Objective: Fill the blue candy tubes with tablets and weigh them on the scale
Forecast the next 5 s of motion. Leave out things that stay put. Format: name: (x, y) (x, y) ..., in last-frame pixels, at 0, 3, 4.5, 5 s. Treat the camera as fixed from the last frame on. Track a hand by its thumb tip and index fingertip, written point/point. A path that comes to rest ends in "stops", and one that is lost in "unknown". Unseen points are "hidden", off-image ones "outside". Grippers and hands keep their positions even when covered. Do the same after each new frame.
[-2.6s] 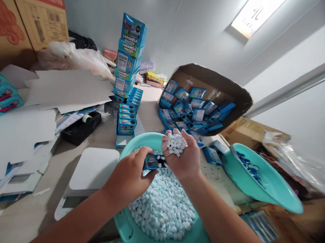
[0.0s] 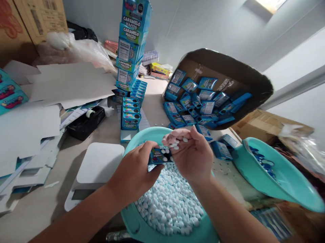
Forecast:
blue candy tube: (160, 155) (149, 141) (157, 149) (165, 160)
handful of white tablets: hidden hidden (178, 147) (185, 150)
left hand: (158, 162)/(160, 148) (152, 146)/(145, 129) (158, 156)/(156, 138) (160, 167)/(168, 149)
right hand: (190, 125)/(174, 134) (148, 162)/(143, 152) (177, 138)/(175, 135) (189, 135)/(190, 136)

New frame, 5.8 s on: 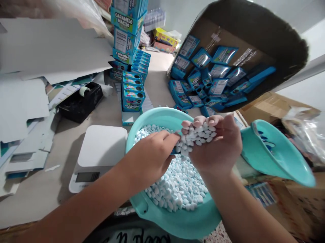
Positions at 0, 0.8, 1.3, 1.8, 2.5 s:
blue candy tube: (174, 148) (176, 148) (176, 145) (173, 143) (171, 141)
handful of white tablets: (196, 136) (186, 141) hidden hidden hidden
left hand: (170, 154)/(180, 143) (169, 152)/(178, 146) (169, 151)/(178, 137) (170, 149)/(180, 133) (167, 145)/(178, 130)
right hand: (224, 106)/(211, 127) (240, 116)/(208, 130) (258, 123)/(217, 119) (254, 133)/(216, 124) (178, 136)/(176, 140)

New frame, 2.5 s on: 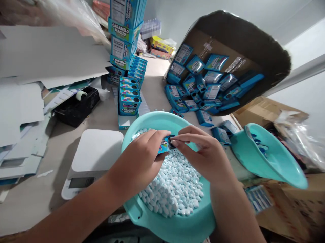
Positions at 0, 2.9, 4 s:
blue candy tube: (166, 144) hidden (96, 136)
blue candy tube: (205, 118) (128, 169) outside
left hand: (161, 148)/(172, 133) (127, 167)/(104, 131) (41, 107)/outside
right hand: (172, 139)/(170, 143) (166, 150)/(156, 124) (144, 132)/(139, 135)

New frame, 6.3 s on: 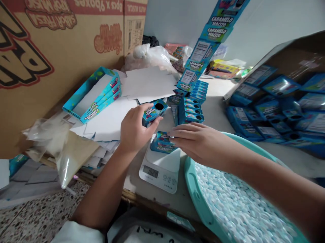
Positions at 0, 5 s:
left hand: (160, 116)/(153, 105) (157, 121)/(155, 110)
right hand: (178, 143)/(170, 145) (203, 162)/(195, 149)

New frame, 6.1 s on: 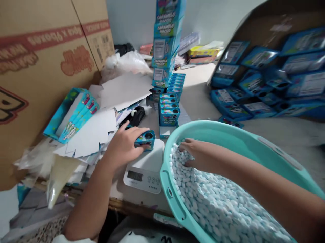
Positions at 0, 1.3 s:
left hand: (146, 142)/(150, 129) (152, 126)/(147, 110)

